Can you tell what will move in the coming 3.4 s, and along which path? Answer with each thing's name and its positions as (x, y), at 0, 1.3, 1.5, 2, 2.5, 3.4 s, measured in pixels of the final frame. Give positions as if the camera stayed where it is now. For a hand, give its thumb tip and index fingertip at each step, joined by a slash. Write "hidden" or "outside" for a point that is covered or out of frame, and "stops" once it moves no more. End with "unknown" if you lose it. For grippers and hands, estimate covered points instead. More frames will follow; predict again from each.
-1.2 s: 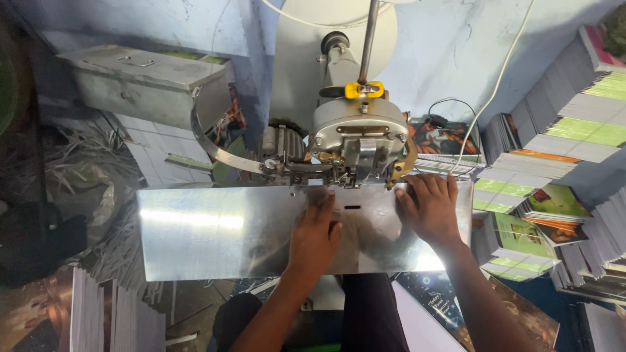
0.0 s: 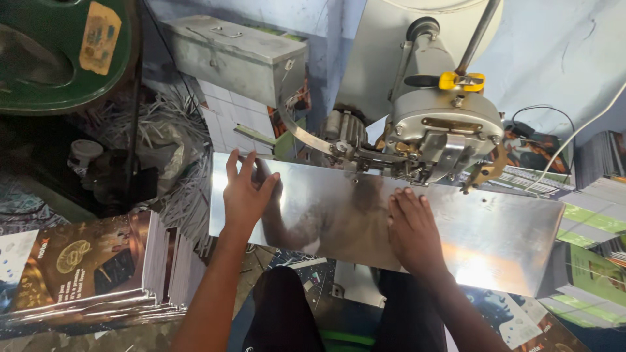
left hand: (277, 176)/(252, 152) (313, 197)/(302, 172) stops
right hand: (390, 221)/(392, 198) (465, 210)/(482, 185) (465, 210)/(484, 186) (467, 210)/(488, 186) stops

